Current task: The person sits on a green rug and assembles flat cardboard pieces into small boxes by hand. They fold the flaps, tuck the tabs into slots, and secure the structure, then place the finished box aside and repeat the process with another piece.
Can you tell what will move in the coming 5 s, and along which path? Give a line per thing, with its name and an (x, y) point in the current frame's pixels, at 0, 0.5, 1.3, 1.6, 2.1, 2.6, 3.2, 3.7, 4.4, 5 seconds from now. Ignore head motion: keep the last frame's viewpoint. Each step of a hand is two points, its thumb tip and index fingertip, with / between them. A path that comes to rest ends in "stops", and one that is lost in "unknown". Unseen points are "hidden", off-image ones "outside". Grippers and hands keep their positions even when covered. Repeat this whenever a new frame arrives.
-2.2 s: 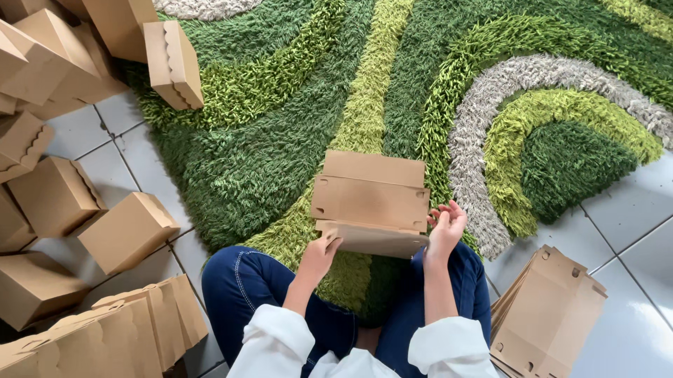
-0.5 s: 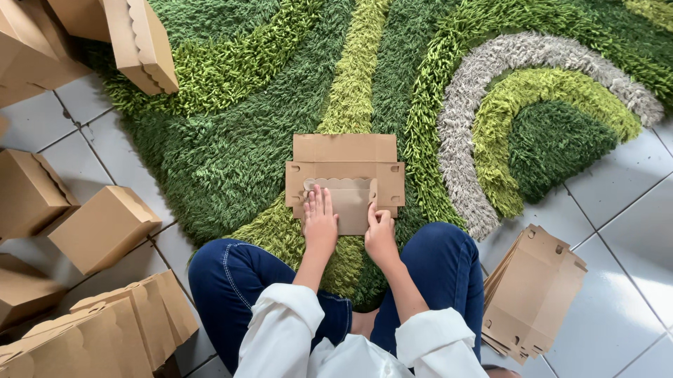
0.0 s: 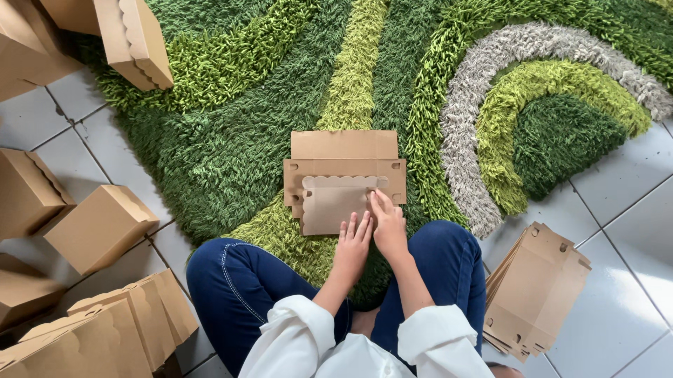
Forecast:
left hand: (363, 237)/(374, 219) (358, 242)/(372, 219) (317, 243)/(310, 218) (317, 242)/(305, 215) (328, 244)/(327, 217) (323, 257)/(327, 224) (314, 230)/(313, 202) (320, 204)/(322, 181) (323, 231)/(326, 198) (329, 232)/(329, 200)
right hand: (378, 220)/(370, 195) (387, 244)/(375, 217) (382, 256)/(373, 228) (380, 257)/(373, 229) (367, 248)/(351, 215) (326, 220)/(312, 199) (384, 210)/(377, 183) (378, 212)/(369, 185) (376, 207)/(368, 185) (369, 203)/(358, 178)

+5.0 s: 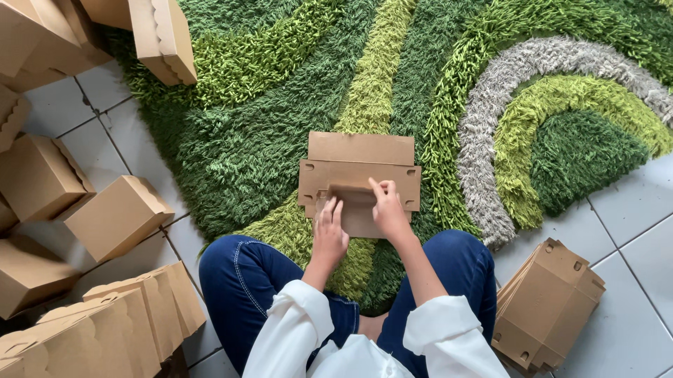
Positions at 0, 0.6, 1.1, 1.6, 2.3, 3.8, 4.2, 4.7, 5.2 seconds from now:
brown cardboard box blank with scalloped lid: (360, 183) (361, 182) (360, 185) (360, 183) (359, 181) (346, 216) (355, 219) (352, 202) (354, 175)
left hand: (340, 234)/(341, 202) (339, 225)/(351, 198) (336, 222)/(348, 194) (322, 217)/(326, 186) (339, 210)/(350, 192) (299, 138)/(290, 112) (303, 220)/(289, 205) (323, 183)/(311, 174) (345, 194)/(347, 177)
right hand: (381, 207)/(372, 182) (381, 226)/(368, 199) (394, 201)/(387, 196) (402, 192)/(390, 192) (365, 221)/(351, 195) (411, 191)/(413, 181) (401, 197)/(407, 188) (404, 194)/(407, 185) (409, 183)/(422, 171)

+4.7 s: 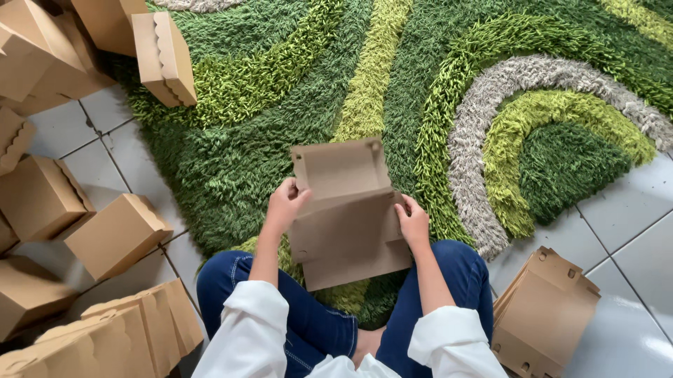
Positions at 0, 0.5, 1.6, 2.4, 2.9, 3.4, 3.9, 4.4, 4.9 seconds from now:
brown cardboard box blank with scalloped lid: (347, 213) (348, 187) (348, 186) (348, 183) (347, 182) stops
left hand: (317, 195)/(307, 187) (340, 206)/(341, 190) (324, 261)/(300, 243) (352, 261)/(367, 243) (358, 256)/(373, 239) (359, 255)/(370, 241) (357, 250)/(367, 233) (357, 252)/(368, 231) (349, 248)/(361, 230)
right hand: (397, 205)/(400, 195) (401, 194)/(414, 181) (373, 264)/(372, 243) (374, 267)/(371, 234) (375, 279)/(373, 241) (400, 233)/(405, 208) (382, 246)/(366, 218) (374, 229)/(367, 190) (371, 245)/(363, 219)

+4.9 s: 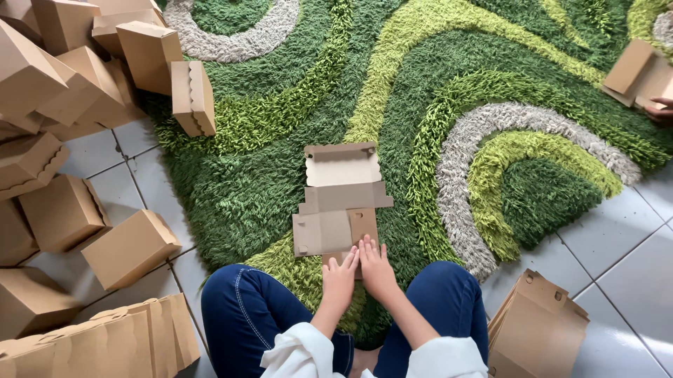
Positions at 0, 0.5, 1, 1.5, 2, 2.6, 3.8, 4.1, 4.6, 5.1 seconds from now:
brown cardboard box blank with scalloped lid: (342, 207) (345, 208) (347, 206) (346, 206) (349, 207) (347, 207) (344, 210) (350, 209) (350, 213) (353, 221)
left hand: (347, 269)/(359, 252) (295, 262)/(287, 242) (323, 282)/(328, 241) (341, 278)/(334, 255) (332, 276)/(333, 257) (331, 277)/(330, 256) (329, 280)/(331, 256) (330, 278)/(331, 256) (328, 277)/(329, 256) (320, 297)/(330, 270)
right hand: (367, 266)/(360, 242) (337, 273)/(348, 242) (337, 273)/(351, 242) (332, 256)/(319, 236) (330, 243)/(319, 215) (341, 208)/(324, 182) (362, 209)/(360, 189) (371, 232)/(367, 208) (363, 280)/(360, 256) (364, 294)/(353, 275)

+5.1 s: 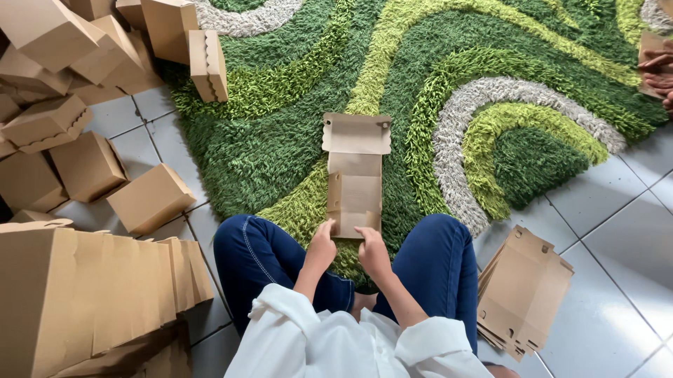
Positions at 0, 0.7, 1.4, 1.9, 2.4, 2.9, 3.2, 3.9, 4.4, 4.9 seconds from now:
brown cardboard box blank with scalloped lid: (355, 175) (353, 173) (356, 166) stops
left hand: (325, 243)/(334, 220) (324, 204)/(319, 206) (327, 208)/(328, 208) (333, 212)/(330, 213) (331, 211)/(329, 213) (332, 212)/(330, 214) (334, 214)/(331, 214) (333, 211)/(333, 210) (336, 216)/(335, 211) (341, 206)/(331, 204)
right hand: (365, 242)/(355, 225) (323, 233)/(317, 205) (337, 213)/(340, 218) (337, 202)/(338, 208) (333, 207)/(333, 209) (335, 211)/(336, 208) (338, 209)/(336, 202) (337, 209)/(332, 202) (336, 210)/(331, 201) (399, 191)/(401, 178)

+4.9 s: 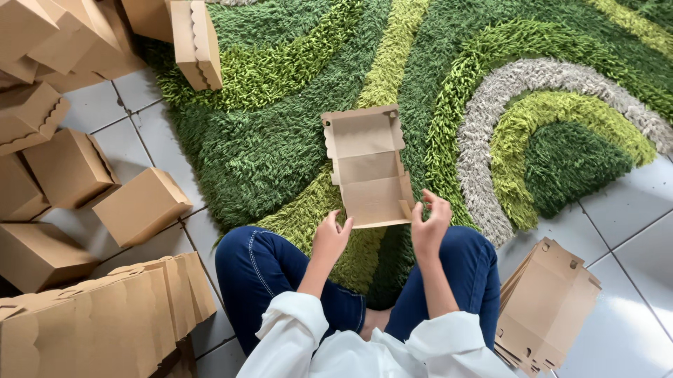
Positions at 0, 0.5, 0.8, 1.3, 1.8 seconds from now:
left hand: (354, 220)/(342, 213) (320, 222)/(321, 226) (329, 211)/(311, 199) (373, 226)/(369, 226) (372, 228)/(371, 226)
right hand: (421, 206)/(423, 192) (389, 215)/(396, 210) (383, 220)/(384, 217) (383, 220)/(387, 213) (376, 225)/(384, 212)

